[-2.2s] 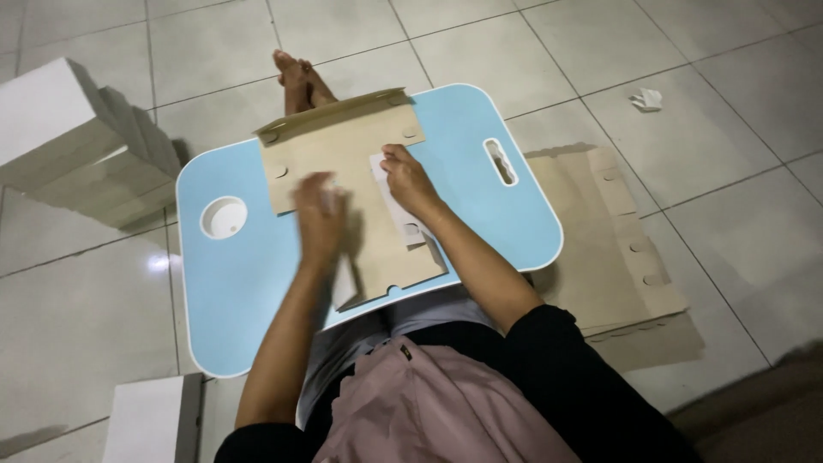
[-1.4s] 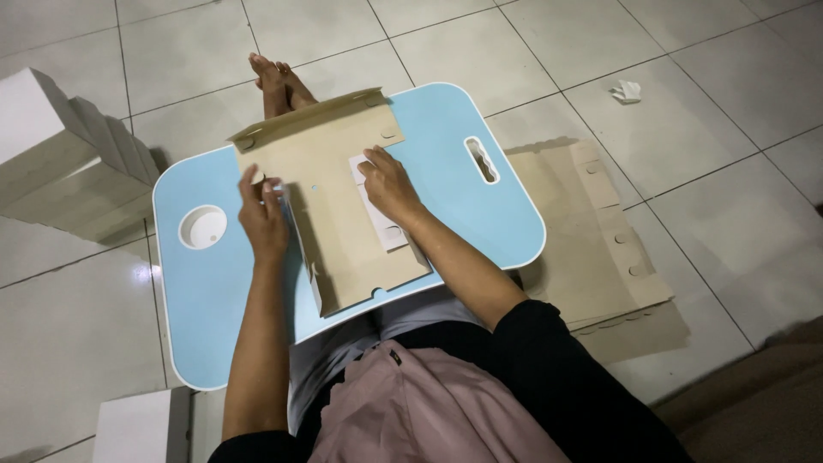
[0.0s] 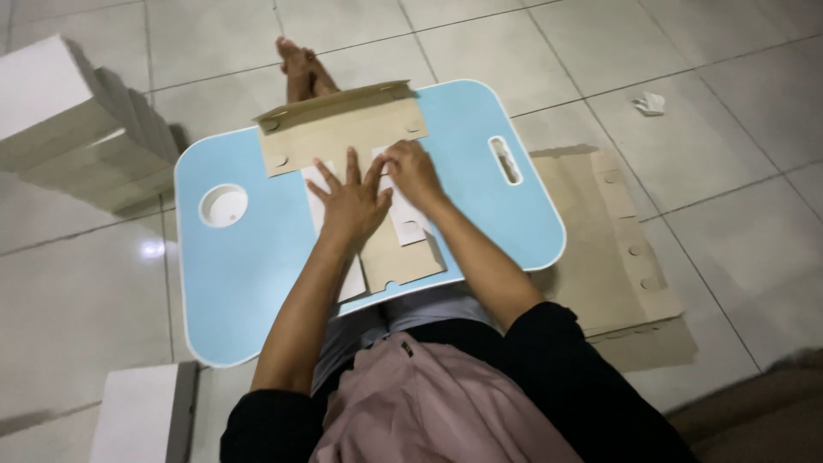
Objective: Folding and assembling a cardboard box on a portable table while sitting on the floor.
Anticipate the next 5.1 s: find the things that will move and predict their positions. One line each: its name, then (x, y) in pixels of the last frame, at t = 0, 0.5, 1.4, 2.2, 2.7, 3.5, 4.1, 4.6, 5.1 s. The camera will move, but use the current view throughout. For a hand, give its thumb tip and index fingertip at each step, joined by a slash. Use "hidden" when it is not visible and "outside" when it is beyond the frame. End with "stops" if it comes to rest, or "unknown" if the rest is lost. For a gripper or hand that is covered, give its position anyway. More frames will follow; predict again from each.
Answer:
foldable brown and white cardboard box: (360, 193) (363, 186) (358, 199) (361, 208) (362, 203) (356, 211) (356, 213) (353, 212) (349, 216)
left hand: (389, 193)/(379, 159) (390, 196)/(382, 164) (258, 166)/(253, 155) (290, 154)/(290, 140) (302, 161)/(303, 145) (324, 142)/(294, 118) (282, 124)/(270, 113) (359, 273)/(333, 233) (369, 271)/(342, 242)
right hand: (387, 161)/(383, 159) (414, 120)/(410, 96) (377, 146)/(373, 144) (360, 120)/(357, 112) (371, 115)/(383, 79) (336, 130)/(350, 106) (326, 125)/(341, 99) (330, 116)/(342, 94) (402, 191)/(385, 174)

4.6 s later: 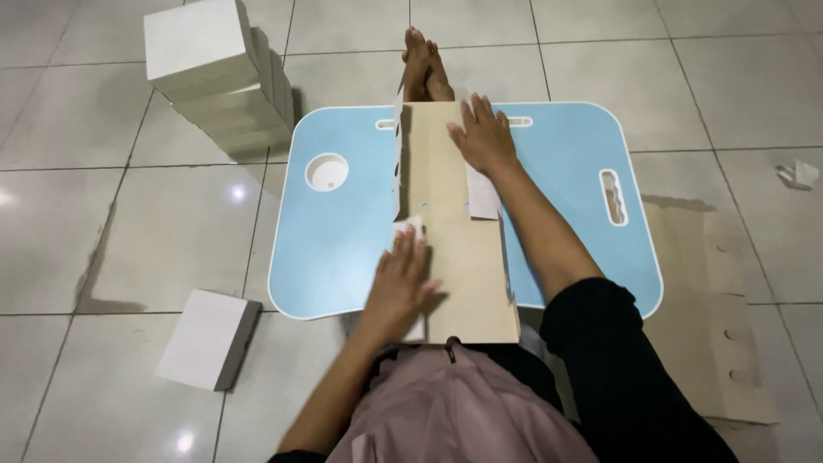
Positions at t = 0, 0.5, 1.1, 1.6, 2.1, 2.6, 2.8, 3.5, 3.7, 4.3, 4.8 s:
foldable brown and white cardboard box: (447, 221) (445, 224) (443, 222) (438, 209) (434, 208) (436, 211) (435, 207) (425, 206) (420, 200) (408, 195) (407, 195)
left hand: (442, 283)/(427, 237) (451, 283)/(431, 247) (453, 281)/(431, 245) (426, 288)/(415, 255) (408, 312)/(409, 297) (400, 283)/(398, 270) (391, 275)/(387, 264) (399, 263)/(397, 251) (478, 309)/(474, 283) (455, 284)/(455, 267) (459, 282)/(460, 269)
right hand: (449, 123)/(464, 104) (504, 214)/(490, 192) (492, 326)/(494, 280) (474, 321)/(482, 283) (479, 308)/(488, 279) (475, 301)/(485, 272) (475, 284)/(484, 264) (480, 252)/(498, 261) (468, 252)/(486, 261) (472, 258)/(473, 247) (470, 260)/(482, 235)

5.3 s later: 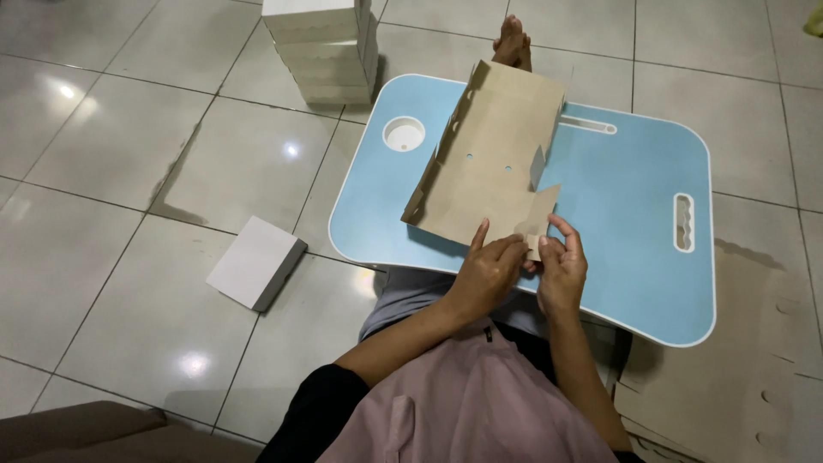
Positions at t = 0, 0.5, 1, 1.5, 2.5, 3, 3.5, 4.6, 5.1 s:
foldable brown and white cardboard box: (487, 161) (489, 160) (491, 163) (524, 168) (538, 164) (555, 151) (555, 151) (518, 164) (506, 153)
left hand: (520, 255)/(527, 248) (523, 254)/(529, 244) (536, 255)/(543, 238) (458, 221)/(463, 192) (484, 228)/(482, 210) (511, 208)/(504, 183) (515, 211)/(510, 185) (460, 173)/(463, 156) (557, 142)/(551, 135)
right hand: (543, 238)/(552, 218) (539, 236)/(543, 235) (540, 234)/(536, 218) (590, 221)/(597, 212) (502, 250)/(507, 234) (543, 217)/(546, 197) (542, 217)/(544, 201) (570, 187)/(572, 198) (565, 166)/(564, 181)

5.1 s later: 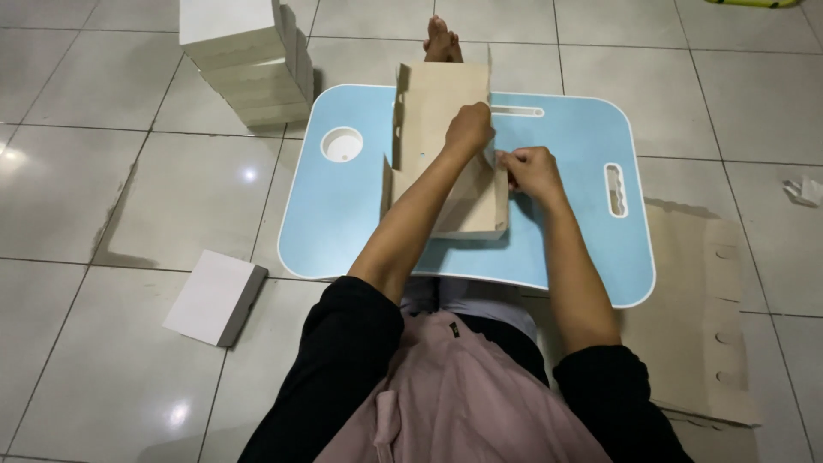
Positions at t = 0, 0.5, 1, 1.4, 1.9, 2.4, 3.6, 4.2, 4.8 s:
foldable brown and white cardboard box: (444, 149) (424, 147) (440, 144) (421, 145) (414, 164) (393, 172) (433, 148) (430, 147) (425, 146)
left hand: (490, 132)/(483, 126) (463, 136)/(476, 128) (479, 137)/(486, 124) (449, 175)/(456, 178) (391, 190)/(401, 190) (388, 164)/(390, 155) (435, 260)/(420, 223) (386, 246)/(384, 234) (390, 215)/(383, 214)
right hand: (500, 154)/(502, 169) (500, 146)/(494, 147) (516, 140)/(522, 124) (601, 142)/(604, 126) (514, 149)/(506, 148) (454, 217)/(458, 191) (458, 207)/(457, 191) (463, 251)/(468, 233) (465, 215)/(470, 213)

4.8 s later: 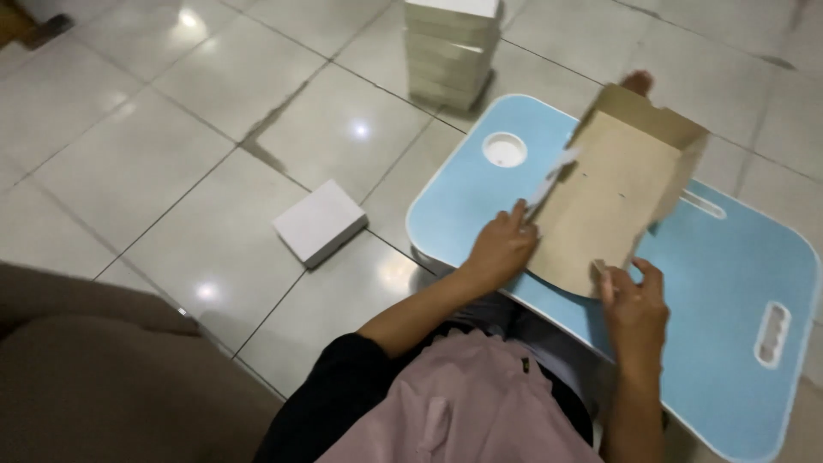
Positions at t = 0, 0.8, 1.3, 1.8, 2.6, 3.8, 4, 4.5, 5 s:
foldable brown and white cardboard box: (607, 190) (614, 193) (609, 183) (616, 168) (618, 166) (667, 198) (670, 195) stops
left hand: (534, 236)/(528, 232) (518, 215)/(520, 205) (571, 235)/(580, 220) (608, 253)/(620, 239) (603, 249)/(619, 239) (590, 237)/(598, 211) (581, 238)/(594, 215) (608, 252)/(614, 228) (606, 253)/(612, 229)
right hand: (608, 274)/(612, 274) (631, 263)/(644, 284) (635, 248)/(636, 266) (636, 247)/(639, 231) (627, 245)/(662, 225) (586, 267)/(604, 253) (595, 262)/(607, 251) (633, 271)/(640, 259) (630, 272)/(634, 259)

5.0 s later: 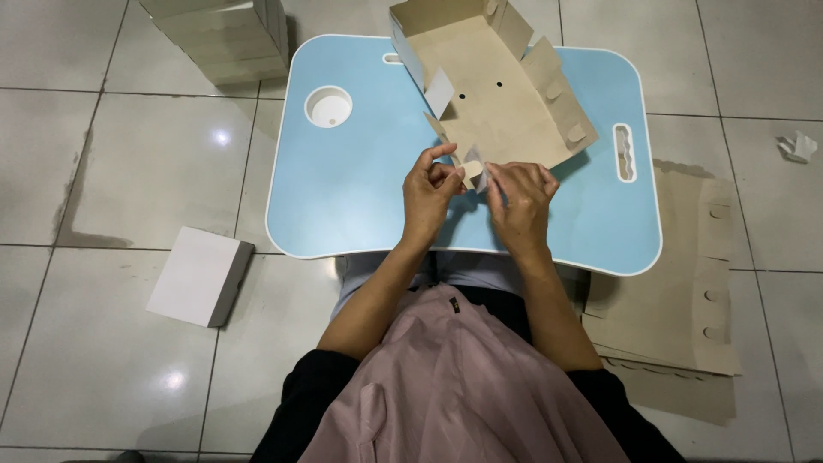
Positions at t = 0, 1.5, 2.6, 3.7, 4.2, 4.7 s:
foldable brown and white cardboard box: (489, 85) (453, 88) (463, 79) stops
left hand: (460, 172)/(455, 146) (530, 65)/(522, 65) (509, 103)/(513, 92) (408, 89)/(399, 78) stops
right hand: (489, 178)/(485, 164) (529, 116)/(526, 131) (527, 92)/(524, 101) (525, 54)/(524, 40) (432, 87)/(425, 73) (432, 90)/(424, 71)

